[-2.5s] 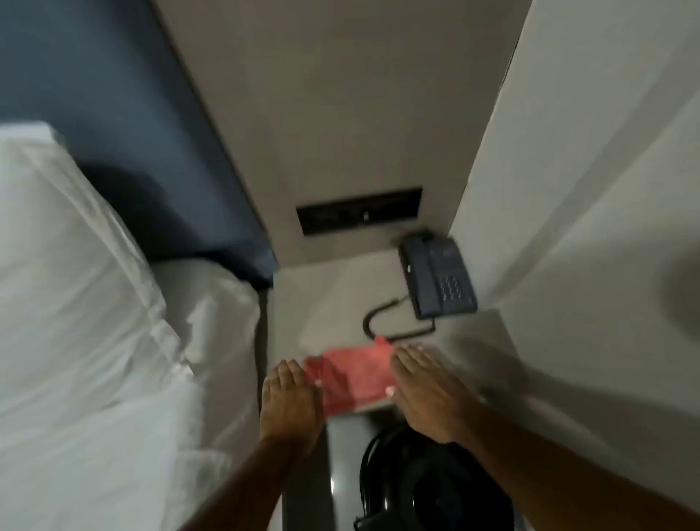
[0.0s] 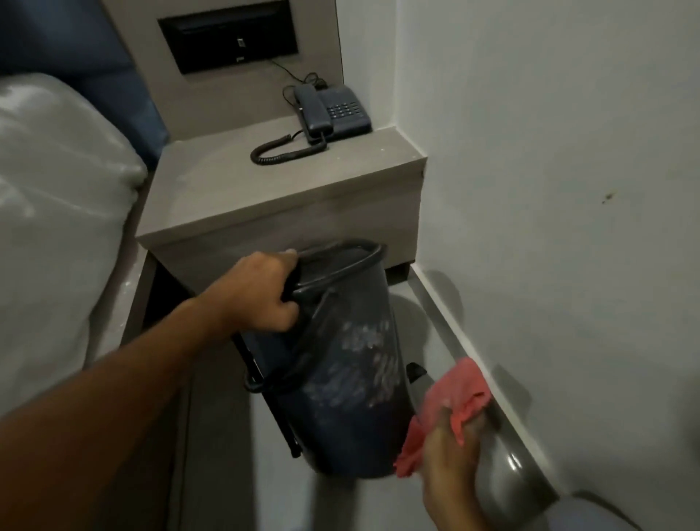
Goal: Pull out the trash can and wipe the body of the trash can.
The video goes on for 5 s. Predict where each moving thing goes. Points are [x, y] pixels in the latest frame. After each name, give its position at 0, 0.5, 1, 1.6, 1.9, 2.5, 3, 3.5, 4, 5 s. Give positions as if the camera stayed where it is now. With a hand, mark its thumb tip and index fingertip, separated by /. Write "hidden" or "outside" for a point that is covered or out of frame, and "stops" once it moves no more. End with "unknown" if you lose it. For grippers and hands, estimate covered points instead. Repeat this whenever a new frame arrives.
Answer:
coral red rag: [448, 407] [412, 323] [383, 323] [324, 345] [356, 449] [331, 366] [365, 430] [411, 412] [433, 380] [443, 385]
black lidded pedal trash can: [334, 359] [337, 355] [340, 350] [339, 352] [332, 344] [348, 344] [331, 342] [339, 364] [368, 386] [369, 353]
left hand: [296, 304]/[290, 281] [295, 291]/[304, 264] [304, 281]/[312, 256] [289, 284]/[300, 254] [283, 290]/[294, 259] [285, 295]/[294, 271] [272, 299]/[282, 275] [268, 308]/[280, 282] [293, 356]/[329, 315] [363, 419]/[359, 325]
right hand: [441, 398]/[438, 406] [399, 295]/[393, 290] [353, 333]/[379, 293] [292, 392]/[274, 356] [330, 476]/[314, 446] [293, 409]/[280, 361] [340, 455]/[327, 426] [372, 444]/[408, 382] [416, 372]/[422, 347] [450, 357]/[427, 357]

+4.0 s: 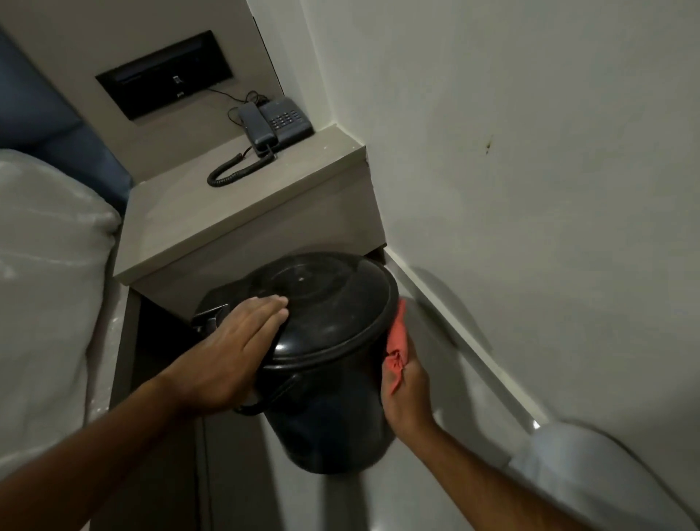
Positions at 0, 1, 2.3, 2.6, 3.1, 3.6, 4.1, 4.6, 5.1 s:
coral red rag: [397, 345] [415, 349] [365, 401] [332, 344] [303, 343] [336, 416] [342, 394] [331, 410] [323, 373]
black lidded pedal trash can: [319, 356] [324, 330] [280, 354] [272, 352] [272, 350] [269, 351] [273, 350] [278, 347] [272, 356]
left hand: [261, 348]/[287, 305] [333, 390]/[320, 310] [209, 338]/[231, 273] [240, 317]/[255, 262] [249, 310]/[263, 261] [223, 317]/[248, 262] [229, 314]/[251, 263] [239, 315]/[255, 263] [254, 317]/[259, 262]
right hand: [380, 341]/[383, 318] [414, 322]/[398, 328] [355, 367]/[357, 360] [304, 312]/[329, 290] [253, 366]/[270, 316] [309, 424]/[315, 381] [316, 393]/[336, 350] [295, 415]/[298, 381] [289, 365]/[311, 331]

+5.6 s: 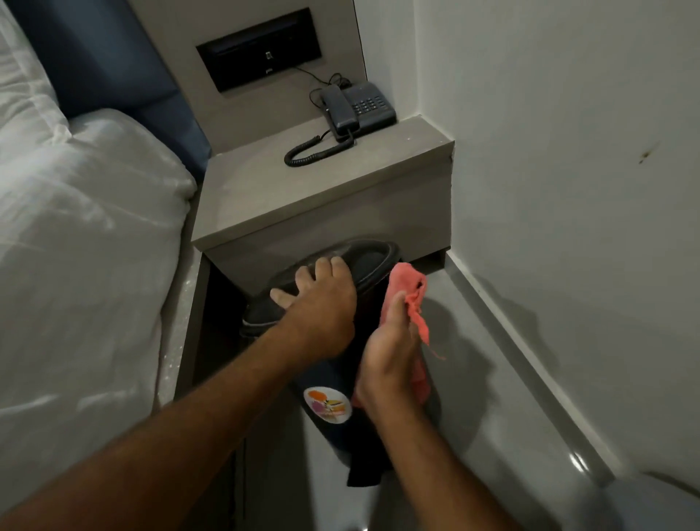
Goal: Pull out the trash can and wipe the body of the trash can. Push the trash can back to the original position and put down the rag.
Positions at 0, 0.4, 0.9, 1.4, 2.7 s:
coral red rag: [407, 323] [474, 299] [453, 250] [320, 276] [245, 119]
black lidded pedal trash can: [345, 356] [350, 330] [341, 309] [316, 284] [275, 146]
left hand: [339, 328]/[341, 255] [434, 368]/[422, 303] [422, 342]/[418, 308] [314, 352]/[266, 320] [208, 130]/[207, 132]
right hand: [397, 291]/[392, 283] [483, 290]/[455, 291] [454, 218]/[443, 231] [272, 315]/[263, 291] [295, 97]/[297, 97]

